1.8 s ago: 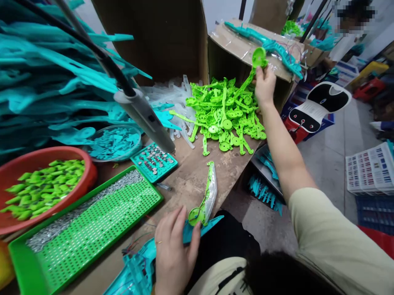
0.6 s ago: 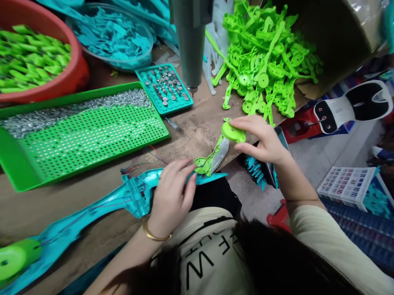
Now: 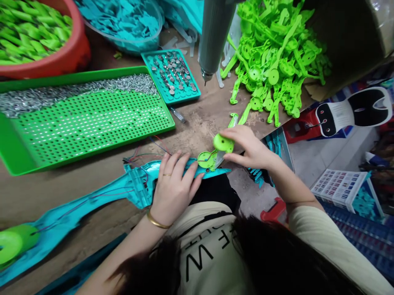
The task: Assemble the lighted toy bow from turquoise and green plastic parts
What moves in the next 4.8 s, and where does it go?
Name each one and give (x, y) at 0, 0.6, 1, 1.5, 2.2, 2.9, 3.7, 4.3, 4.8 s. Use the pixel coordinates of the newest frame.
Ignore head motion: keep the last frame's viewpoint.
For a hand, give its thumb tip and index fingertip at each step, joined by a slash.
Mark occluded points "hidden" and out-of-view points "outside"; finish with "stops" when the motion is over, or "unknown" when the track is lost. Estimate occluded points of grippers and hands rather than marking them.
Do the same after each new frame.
turquoise bow body with wires and green limbs: (137, 186) (137, 186) (137, 186) (136, 185) (141, 178) (138, 177) (133, 177) (136, 181) (135, 186)
green limb cover with round hub: (230, 141) (221, 144) (224, 140) (222, 142) (237, 136) (236, 140) (238, 141) (242, 143) (241, 145)
left hand: (200, 176)/(200, 164) (208, 180)/(199, 155) (213, 176)/(216, 161) (208, 180)/(213, 167) (240, 145)/(234, 149) (236, 152)/(230, 157) (230, 158)/(224, 158) (222, 164)/(216, 157) (217, 164)/(211, 160)
right hand: (225, 159)/(217, 135) (210, 180)/(200, 152) (219, 155)/(212, 136) (231, 121)/(234, 116) (233, 139)/(233, 134) (246, 124)/(240, 125) (224, 154)/(226, 149) (222, 162)/(222, 150) (227, 170)/(221, 154)

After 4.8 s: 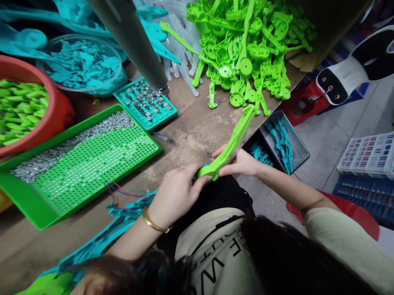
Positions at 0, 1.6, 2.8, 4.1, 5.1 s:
turquoise bow body with wires and green limbs: (128, 220) (152, 207) (164, 199) (158, 209) (164, 198)
green limb cover with round hub: (229, 148) (197, 138) (218, 138) stops
left hand: (208, 174)/(204, 170) (182, 166)/(179, 166) (153, 176)/(153, 170) (135, 209)/(146, 199) (158, 192)/(166, 182)
right hand: (218, 179)/(211, 163) (215, 136)/(216, 144) (225, 161)/(234, 158) (178, 211)/(171, 213) (166, 179)/(159, 180)

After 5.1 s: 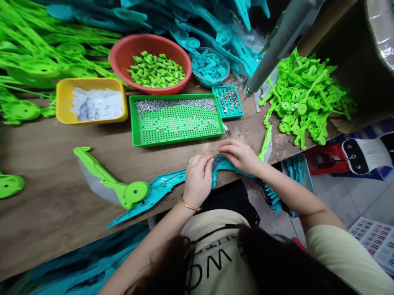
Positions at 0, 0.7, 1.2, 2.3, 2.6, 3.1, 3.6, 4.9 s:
left hand: (212, 160)/(216, 156) (216, 172)/(221, 162) (217, 171)/(220, 167) (216, 171)/(222, 168) (212, 173)/(221, 168) stops
right hand: (224, 153)/(216, 152) (222, 149)/(214, 147) (224, 156)/(222, 155) (233, 168)/(225, 167) (231, 163)/(225, 163) (225, 163)/(220, 164) (215, 158)/(212, 160) (216, 162)/(216, 162)

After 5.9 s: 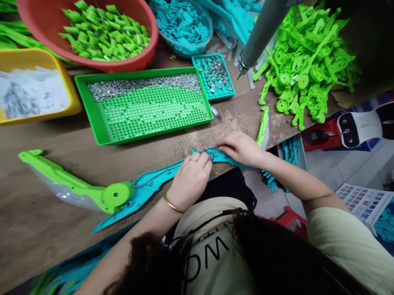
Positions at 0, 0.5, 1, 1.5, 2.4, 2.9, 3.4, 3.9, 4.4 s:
left hand: (209, 167)/(209, 167) (211, 160)/(213, 160) (211, 162)/(214, 156) (213, 161)/(214, 155) (213, 161)/(214, 153) (210, 162)/(214, 154) (212, 162)/(214, 154) (209, 163)/(217, 154) (208, 164)/(219, 159)
right hand: (219, 148)/(216, 147) (217, 149)/(217, 150) (234, 142)/(234, 145) (224, 154)/(225, 153) (218, 154)/(216, 155) (218, 150)/(218, 152) (223, 161)/(217, 157) (231, 168)/(225, 159) (233, 168)/(226, 162)

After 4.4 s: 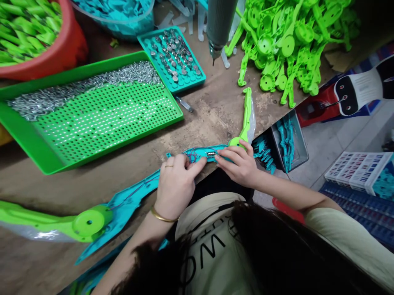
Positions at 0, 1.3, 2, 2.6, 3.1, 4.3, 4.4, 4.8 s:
left hand: (191, 167)/(204, 158) (194, 164)/(193, 151) (194, 165)/(195, 155) (194, 164)/(196, 153) (194, 164)/(195, 153) (191, 164)/(200, 149) stops
right hand: (221, 166)/(212, 161) (199, 150)/(199, 150) (197, 147)/(199, 147) (209, 147)/(207, 148) (210, 147)/(206, 149) (224, 154)/(222, 154) (224, 153)/(222, 154) (226, 167)/(224, 156)

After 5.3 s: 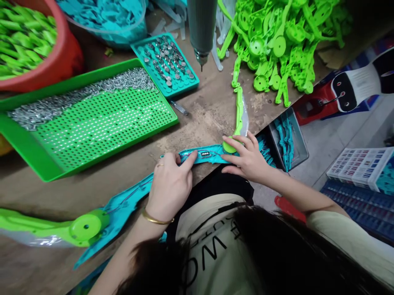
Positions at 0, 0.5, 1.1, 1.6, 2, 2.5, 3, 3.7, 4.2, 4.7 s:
turquoise bow body with wires and green limbs: (172, 167) (175, 166) (175, 167) (176, 167) (178, 169) (171, 175) (174, 178) stops
left hand: (186, 167)/(195, 152) (184, 169)/(188, 154) (188, 175)/(187, 164) (189, 174)/(189, 163) (177, 176)/(177, 167) outside unknown
right hand: (223, 171)/(222, 157) (225, 162)/(225, 154) (211, 165)/(206, 155) (215, 166)/(206, 160) (214, 163)/(207, 152) (221, 153)/(218, 149) (243, 133)/(241, 129) outside outside outside

